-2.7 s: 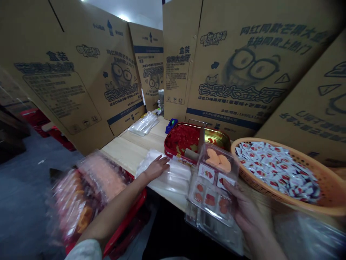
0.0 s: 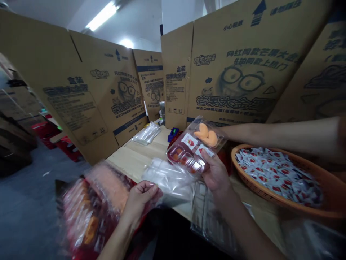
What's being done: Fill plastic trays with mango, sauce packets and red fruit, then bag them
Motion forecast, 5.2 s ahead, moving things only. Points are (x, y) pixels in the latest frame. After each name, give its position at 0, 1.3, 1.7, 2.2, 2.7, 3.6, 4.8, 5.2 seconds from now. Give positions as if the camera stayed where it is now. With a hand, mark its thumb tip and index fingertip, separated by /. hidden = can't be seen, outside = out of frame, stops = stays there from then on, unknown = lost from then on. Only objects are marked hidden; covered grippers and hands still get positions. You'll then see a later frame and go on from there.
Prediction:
filled clear snack tray: (196, 147) (149, 181) (145, 188) (142, 197) (135, 208) outside (116, 205) hidden
clear plastic bag: (169, 181) (141, 226) (140, 220) (140, 213) (134, 215) outside (116, 207) hidden
left hand: (159, 186)/(155, 189) (134, 207)/(140, 205) (131, 201)/(136, 196) (130, 204)/(137, 197) (124, 207)/(133, 202) outside (134, 225)/(134, 211) (223, 259)/(229, 234)
right hand: (201, 150)/(203, 145) (153, 182)/(156, 175) (147, 189)/(151, 182) (149, 176)/(155, 159) (143, 181)/(146, 173) (126, 222)/(113, 221) (220, 216)/(228, 205) (262, 221)/(259, 207)

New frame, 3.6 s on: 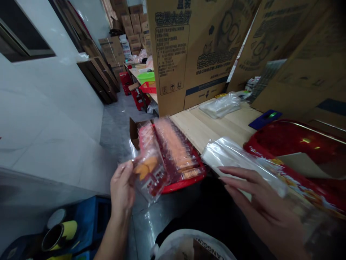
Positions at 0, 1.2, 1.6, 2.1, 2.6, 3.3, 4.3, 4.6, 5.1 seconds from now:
filled clear snack tray: (150, 173) (189, 159) hidden hidden hidden hidden hidden hidden hidden
clear plastic bag: (150, 175) (189, 160) hidden hidden hidden hidden hidden hidden hidden
left hand: (135, 163)/(136, 163) (201, 184)/(208, 175) outside outside unknown
right hand: (227, 188)/(218, 179) outside outside unknown

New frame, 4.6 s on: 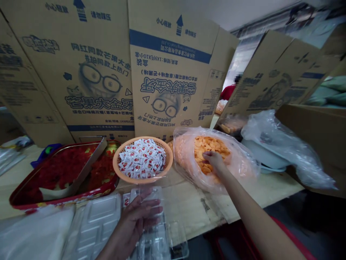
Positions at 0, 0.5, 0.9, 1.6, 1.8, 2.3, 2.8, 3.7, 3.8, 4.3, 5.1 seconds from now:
clear plastic compartment tray: (152, 209) (155, 212) (157, 215) (149, 212) (146, 215) (125, 211) (91, 227) (73, 230) (73, 231) (78, 228) (69, 232)
orange mango slice: (206, 155) (193, 153) (161, 190) (150, 187) (146, 188) (119, 191) (85, 203) (60, 210) (60, 209) (62, 207) (49, 214)
orange mango slice: hidden hidden hidden (197, 150) (174, 160) (133, 184) (101, 196) (76, 200) (77, 200) (77, 198) (65, 202)
white and red sauce packet: hidden hidden hidden hidden hidden hidden hidden hidden hidden (140, 157) (56, 233)
left hand: (152, 206)/(150, 191) (156, 206)/(154, 190) (156, 214)/(156, 195) (145, 210)/(145, 194) (140, 214)/(141, 195) (114, 222)/(117, 199) (82, 235)/(86, 214) (56, 242)/(63, 218) (56, 241)/(64, 217) (59, 240)/(64, 217) (52, 254)/(58, 218)
right hand: (203, 155)/(203, 155) (197, 154)/(196, 151) (160, 184)/(153, 185) (195, 154)/(196, 149) (177, 164)/(177, 155) (134, 186)/(134, 181) (134, 167)/(131, 165) (131, 155)/(140, 157) (130, 155)/(140, 157) (133, 158)/(141, 157) (77, 205)/(90, 205)

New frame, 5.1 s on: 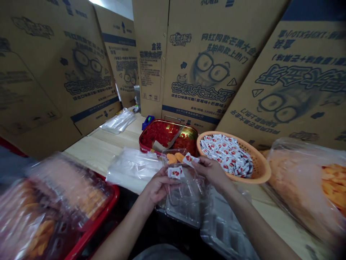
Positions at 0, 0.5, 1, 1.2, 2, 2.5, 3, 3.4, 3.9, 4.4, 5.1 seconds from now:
clear plastic compartment tray: (183, 177) (180, 178) (173, 178) (159, 176) (139, 160) (140, 160) (137, 161) stops
orange mango slice: (171, 159) (169, 159) (162, 160) (150, 160) (127, 150) (127, 150) (125, 151) stops
orange mango slice: (180, 157) (178, 158) (171, 159) (159, 158) (134, 147) (134, 147) (133, 147) stops
white and red sauce packet: (175, 173) (172, 173) (166, 174) (154, 174) (133, 159) (133, 158) (132, 159) (132, 158) hidden hidden (131, 158)
white and red sauce packet: (189, 159) (184, 171) (179, 173) (167, 171) (142, 154) (142, 154) (140, 154) (141, 154) hidden hidden (140, 154)
white and red sauce packet: (195, 160) (195, 159) (195, 157) (208, 142) hidden hidden hidden hidden hidden hidden hidden
red fruit pieces: hidden hidden hidden hidden (183, 145) (149, 158) (147, 162) (148, 162) hidden hidden hidden
red fruit pieces: hidden hidden hidden hidden hidden hidden hidden (182, 147) (134, 169) (131, 170) (135, 173)
left hand: (175, 183)/(174, 164) (173, 184)/(172, 165) (163, 185)/(163, 165) (150, 183)/(150, 164) (132, 165)/(130, 154) (133, 165)/(131, 153) (131, 166)/(129, 154) stops
right hand: (191, 163)/(195, 168) (182, 170)/(182, 165) (200, 154)/(201, 156) (203, 145)/(203, 144) (181, 146)/(182, 146) (148, 159)/(150, 158) unknown

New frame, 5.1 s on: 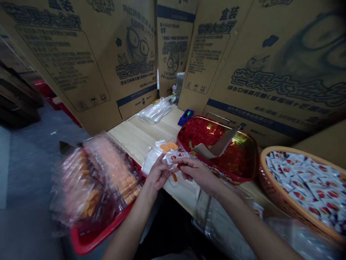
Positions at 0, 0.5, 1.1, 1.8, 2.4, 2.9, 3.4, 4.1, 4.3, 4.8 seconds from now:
clear plastic compartment tray: (176, 162) (176, 162) (176, 163) (175, 161) (170, 160) (170, 161) (180, 173) (178, 179) (178, 181) (181, 185)
orange mango slice: (165, 148) (165, 148) (163, 148) (163, 146) (159, 146) (159, 146) (168, 153) (168, 161) (167, 162) (170, 166)
orange mango slice: (172, 146) (173, 146) (171, 146) (171, 144) (168, 143) (167, 144) (177, 152) (177, 160) (177, 161) (180, 166)
white and red sauce packet: (172, 157) (172, 158) (170, 158) (169, 156) (165, 156) (166, 157) (174, 166) (173, 173) (173, 174) (174, 180)
white and red sauce packet: (183, 155) (182, 155) (180, 156) (180, 155) (176, 153) (176, 153) (185, 164) (185, 173) (185, 175) (188, 180)
red fruit pieces: hidden hidden (188, 169) (189, 167) (183, 165) (184, 165) (194, 179) (194, 190) (193, 191) (195, 197)
red fruit pieces: (175, 176) (175, 177) (172, 176) (172, 175) (168, 173) (168, 173) (175, 185) (172, 195) (172, 197) (174, 202)
red fruit pieces: hidden hidden hidden (186, 164) (178, 171) (179, 171) (186, 184) (184, 194) (183, 195) (185, 201)
clear plastic tray lid: hidden hidden hidden hidden hidden hidden (231, 229) (225, 218) stops
left hand: (172, 167)/(167, 151) (172, 168)/(167, 152) (170, 168)/(166, 152) (169, 167)/(165, 150) (165, 164)/(161, 151) (165, 164)/(162, 151) (172, 176)/(169, 158) (170, 185)/(168, 165) (171, 186)/(167, 165) (172, 191)/(169, 169)
right hand: (179, 167)/(172, 163) (173, 169)/(175, 168) (216, 154)/(211, 153) (187, 164)/(186, 165) unknown

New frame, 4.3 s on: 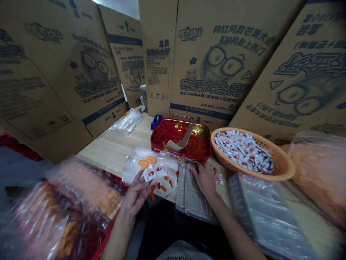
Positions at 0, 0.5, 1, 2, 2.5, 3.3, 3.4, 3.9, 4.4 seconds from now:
clear plastic compartment tray: (155, 177) (158, 180) (163, 184) (193, 190) (208, 183) (201, 142) (200, 143) (184, 160) (165, 184)
orange mango slice: (143, 164) (146, 167) (152, 169) (184, 165) (206, 156) (214, 130) (211, 131) (187, 139) (163, 160)
orange mango slice: (151, 160) (154, 164) (160, 167) (196, 167) (219, 162) (224, 138) (222, 138) (199, 144) (176, 163)
white and red sauce packet: (150, 173) (153, 178) (156, 181) (186, 184) (204, 173) (197, 138) (196, 140) (177, 157) (158, 181)
white and red sauce packet: (160, 170) (163, 174) (168, 178) (201, 187) (219, 181) (207, 149) (207, 151) (192, 164) (173, 186)
red fruit pieces: (169, 181) (171, 186) (174, 195) (204, 210) (217, 203) (195, 161) (195, 163) (188, 182) (173, 208)
red fruit pieces: (152, 193) (155, 197) (155, 203) (180, 205) (193, 190) (178, 145) (178, 149) (164, 174) (147, 204)
red fruit pieces: (162, 188) (164, 192) (166, 200) (192, 209) (204, 198) (186, 153) (186, 157) (176, 179) (159, 209)
clear plastic tray lid: (197, 192) (197, 192) (195, 195) (192, 191) (209, 184) (206, 144) (205, 145) (186, 164) (165, 191)
clear plastic bag: (147, 170) (147, 170) (147, 170) (154, 169) (162, 161) (161, 172) (160, 174) (167, 204) (156, 210)
left hand: (149, 184)/(144, 167) (151, 188)/(147, 170) (153, 188)/(152, 174) (155, 157)/(155, 154) (156, 150)/(153, 153) (161, 182)/(154, 174) (157, 181)/(151, 174) (162, 184)/(161, 180) (149, 184)/(149, 181)
right hand: (192, 167)/(197, 165) (197, 165)/(198, 165) (181, 148)/(182, 159) (198, 177)/(196, 173) (219, 171)/(217, 169) (217, 142)/(216, 139) (216, 144)/(215, 141) (197, 153)/(196, 151) (180, 164)/(182, 149)

